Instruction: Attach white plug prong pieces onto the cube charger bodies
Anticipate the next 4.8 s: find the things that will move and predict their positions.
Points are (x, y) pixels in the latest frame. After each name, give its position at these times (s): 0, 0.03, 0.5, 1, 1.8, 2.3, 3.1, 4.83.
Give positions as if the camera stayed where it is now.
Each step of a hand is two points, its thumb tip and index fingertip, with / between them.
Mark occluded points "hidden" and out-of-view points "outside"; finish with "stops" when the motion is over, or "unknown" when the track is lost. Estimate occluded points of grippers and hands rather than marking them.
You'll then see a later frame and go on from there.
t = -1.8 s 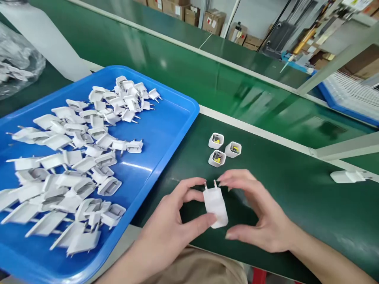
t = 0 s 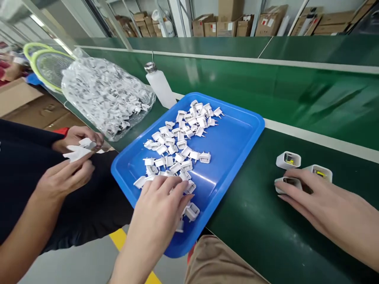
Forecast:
white cube charger body: (288, 185) (287, 189) (304, 202) (291, 205) (296, 208) (296, 205) (372, 221) hidden
white cube charger body: (288, 160) (288, 160) (288, 160) (288, 160) (288, 160) (288, 160) (288, 160) (278, 226)
white cube charger body: hidden hidden (197, 79) (197, 79) (197, 79) (197, 79) (197, 79) (237, 93)
white plug prong piece: hidden hidden (320, 217) (306, 205) (303, 206) (303, 207) outside hidden
right hand: (292, 201)/(276, 188) (294, 204)/(275, 194) (321, 226)/(301, 202) (311, 212)/(308, 208) (313, 220)/(301, 211) (318, 222)/(300, 210) outside (238, 99)/(232, 96)

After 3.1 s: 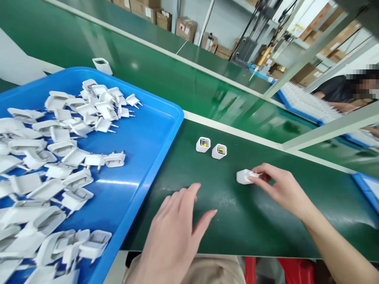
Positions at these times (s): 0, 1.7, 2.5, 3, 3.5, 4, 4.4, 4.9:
white cube charger body: (243, 177) hidden hidden (279, 168) stops
white cube charger body: (203, 144) (208, 207) (202, 208) (202, 211) (207, 208) (205, 216) (203, 219) (244, 196)
white cube charger body: (102, 65) (155, 91) (205, 147) stops
white plug prong piece: (252, 176) hidden hidden (288, 166) stops
white plug prong piece: (115, 159) (115, 159) (116, 170) (219, 195) (212, 204) (212, 213) (208, 219) (240, 202)
left hand: (208, 207)/(200, 188) (197, 212)/(197, 204) (202, 226)/(193, 208) (199, 216)/(198, 207) (207, 212)/(203, 201) (208, 207)/(204, 200) (209, 210)/(205, 201) (202, 253)/(192, 223)
right hand: (251, 177)/(252, 177) (154, 96)/(148, 91) (110, 175)/(102, 167) (215, 208)/(213, 198) (216, 204)/(208, 201) (213, 207)/(208, 201) (212, 205)/(210, 208) unknown

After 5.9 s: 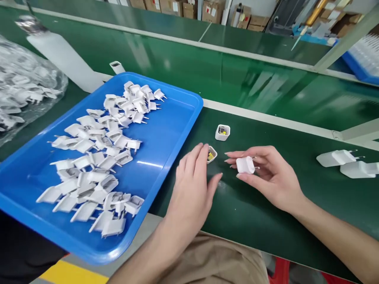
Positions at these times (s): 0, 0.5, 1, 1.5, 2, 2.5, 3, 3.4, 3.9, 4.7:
white cube charger body: (210, 155) (229, 169) (237, 178) (239, 184) (242, 187) (242, 188) (244, 197) (246, 196) (238, 186) hidden
white plug prong piece: (246, 165) (249, 155) (256, 162) (244, 175) (265, 184) (244, 186) (240, 188) (241, 190) (236, 183) (352, 165)
left hand: (215, 173)/(214, 151) (224, 175)/(227, 170) (231, 179)/(230, 170) (233, 184)/(232, 175) (234, 185)/(232, 176) (230, 186)/(233, 168) (227, 190)/(238, 174) (231, 189)/(237, 168) (230, 187)/(237, 168) (203, 193)/(210, 182)
right hand: (238, 177)/(241, 158) (250, 158)/(246, 150) (253, 156)/(248, 155) (243, 174)/(236, 164) (250, 190)/(247, 169) (246, 180)/(239, 182) (244, 184)/(233, 181) (242, 184)/(234, 185) (237, 182)/(235, 188) (241, 102)/(245, 87)

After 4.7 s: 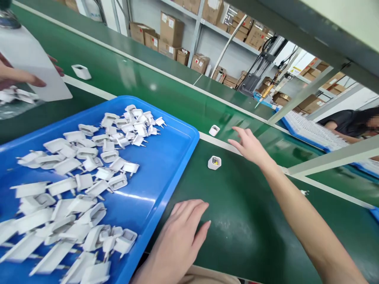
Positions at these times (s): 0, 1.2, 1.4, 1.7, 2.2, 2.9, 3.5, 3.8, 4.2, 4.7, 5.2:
white cube charger body: (214, 163) (197, 210) (198, 212) (210, 208) (213, 209) (216, 204) (215, 208) (223, 197) (273, 196) hidden hidden
white cube charger body: (81, 72) (81, 72) (81, 72) (81, 72) (81, 72) (81, 72) (81, 72) (81, 72) (81, 72) (81, 72) (187, 151)
white plug prong piece: (130, 167) (142, 160) (205, 170) (218, 204) (218, 207) (220, 207) (218, 207) (236, 199) (284, 198) hidden hidden
left hand: (203, 222)/(210, 209) (204, 217)/(196, 198) (201, 217)/(198, 200) (217, 210)/(212, 207) (221, 210)/(216, 203) (217, 206)/(216, 198) (220, 206)/(216, 202) (221, 223)/(213, 198) (210, 227)/(209, 207) unknown
right hand: (230, 141)/(233, 131) (147, 162)/(143, 162) (200, 178)/(196, 169) (219, 208)/(215, 204) (223, 206)/(217, 207) (225, 209)/(220, 211) (225, 205)/(216, 208) (239, 204)/(236, 202) (282, 198)/(281, 197) (197, 128)/(192, 119) (197, 161)/(209, 158)

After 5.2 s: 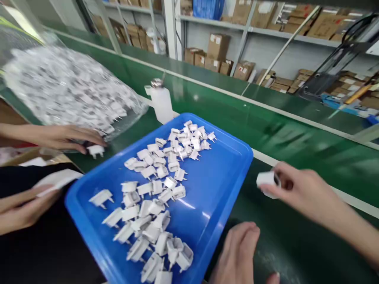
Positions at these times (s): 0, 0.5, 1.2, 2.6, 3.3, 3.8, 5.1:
white cube charger body: (271, 193) (267, 250) (277, 271) (270, 254) (267, 261) (268, 266) (285, 230)
white cube charger body: (267, 180) (274, 186) (265, 202) stops
white plug prong piece: (178, 192) (178, 192) (180, 194) (296, 267) (281, 263) (283, 261) (307, 246)
left hand: (266, 269)/(255, 225) (255, 253)/(267, 237) (282, 283)/(278, 260) (264, 255)/(270, 232) (268, 262)/(273, 242) (268, 263)/(274, 242) (276, 277)/(272, 234)
right hand: (257, 181)/(271, 180) (275, 194)/(274, 180) (186, 200)/(184, 194) (296, 269)/(296, 261) (291, 267)/(279, 259) (292, 265)/(282, 260) (314, 252)/(317, 258)

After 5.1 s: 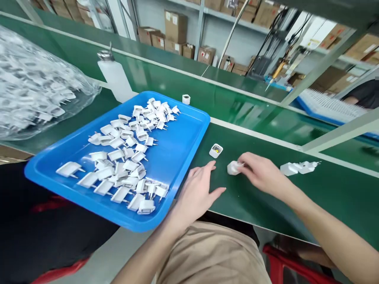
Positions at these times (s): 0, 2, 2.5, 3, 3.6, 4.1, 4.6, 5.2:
white cube charger body: (216, 151) hidden (225, 173) (224, 175) (228, 177) (228, 177) (229, 175) (226, 182)
white plug prong piece: hidden (150, 150) (188, 160) (228, 170) (241, 170) (230, 171) (229, 173) (227, 180)
right hand: (239, 165)/(242, 169) (153, 151)/(150, 153) unknown

